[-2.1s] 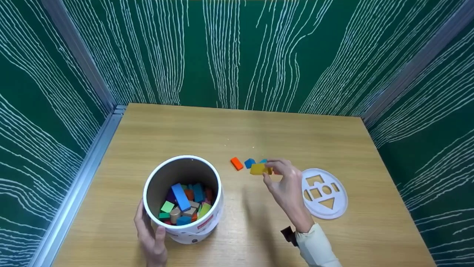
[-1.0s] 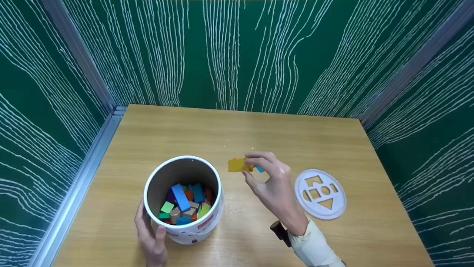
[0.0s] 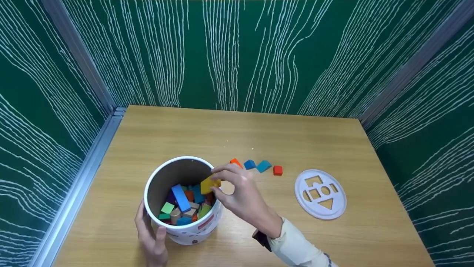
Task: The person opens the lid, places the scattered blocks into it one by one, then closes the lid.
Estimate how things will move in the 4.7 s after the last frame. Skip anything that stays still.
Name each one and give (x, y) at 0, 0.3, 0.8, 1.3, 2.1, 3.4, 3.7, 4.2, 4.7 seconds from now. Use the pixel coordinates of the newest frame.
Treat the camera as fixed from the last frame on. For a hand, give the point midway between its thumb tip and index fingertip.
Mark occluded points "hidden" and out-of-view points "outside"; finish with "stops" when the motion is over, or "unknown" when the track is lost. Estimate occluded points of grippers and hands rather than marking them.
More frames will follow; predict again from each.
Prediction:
yellow rectangular block: (210, 185) (207, 193) (202, 195) (181, 189) stops
right hand: (220, 183) (213, 188) (208, 193) (214, 184) (234, 167) (243, 165) (243, 165) (241, 166) (242, 169)

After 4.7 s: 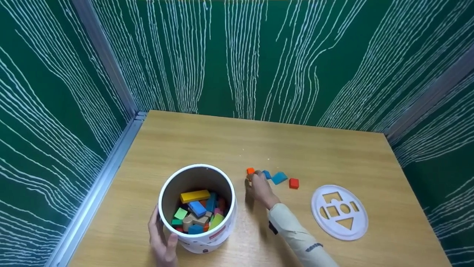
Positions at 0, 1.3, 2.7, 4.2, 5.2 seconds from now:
orange rectangular block: (251, 174) (252, 179) (261, 178) (260, 173) (239, 177)
right hand: (256, 180) (264, 179) (274, 176) (272, 174) (252, 179)

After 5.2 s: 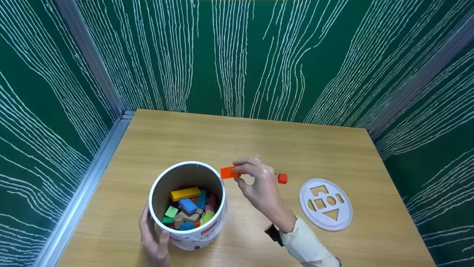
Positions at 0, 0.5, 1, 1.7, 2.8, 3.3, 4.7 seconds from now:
orange rectangular block: (230, 172) (214, 183) (207, 204) stops
right hand: (242, 173) (225, 183) (219, 186) (229, 181) (259, 170) (260, 170) (264, 175)

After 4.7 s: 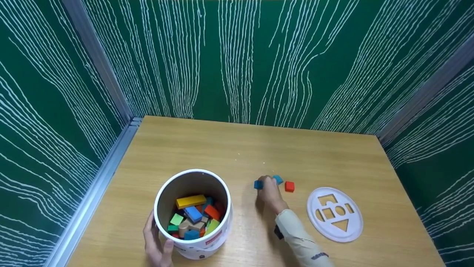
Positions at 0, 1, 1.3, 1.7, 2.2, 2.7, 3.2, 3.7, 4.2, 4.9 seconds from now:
blue triangular block: (258, 185) (257, 184) (257, 184) (259, 184) (260, 183) (261, 182) (260, 178) (254, 178) (245, 178) (227, 187)
right hand: (270, 183) (268, 182) (268, 181) (268, 182) (268, 182) (268, 181) (268, 177) (261, 178) (253, 180) (235, 190)

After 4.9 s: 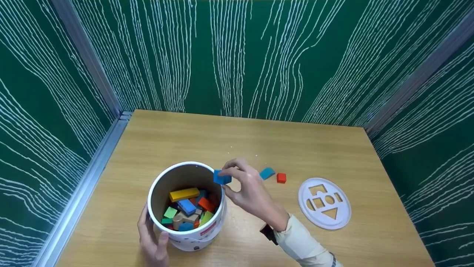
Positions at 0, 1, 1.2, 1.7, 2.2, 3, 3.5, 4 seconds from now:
blue triangular block: (221, 177) (203, 196) (199, 217) stops
right hand: (229, 180) (212, 195) (211, 196) (217, 193) (234, 179) (251, 170) (260, 171) (267, 173)

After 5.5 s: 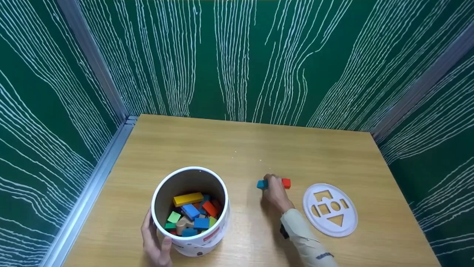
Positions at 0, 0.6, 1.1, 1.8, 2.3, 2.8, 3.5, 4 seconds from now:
teal block: (263, 185) (263, 186) (264, 186) (264, 187) (264, 184) (262, 182) (255, 179) (248, 180)
right hand: (276, 183) (274, 183) (275, 184) (275, 185) (271, 181) (269, 179) (262, 177) (255, 178)

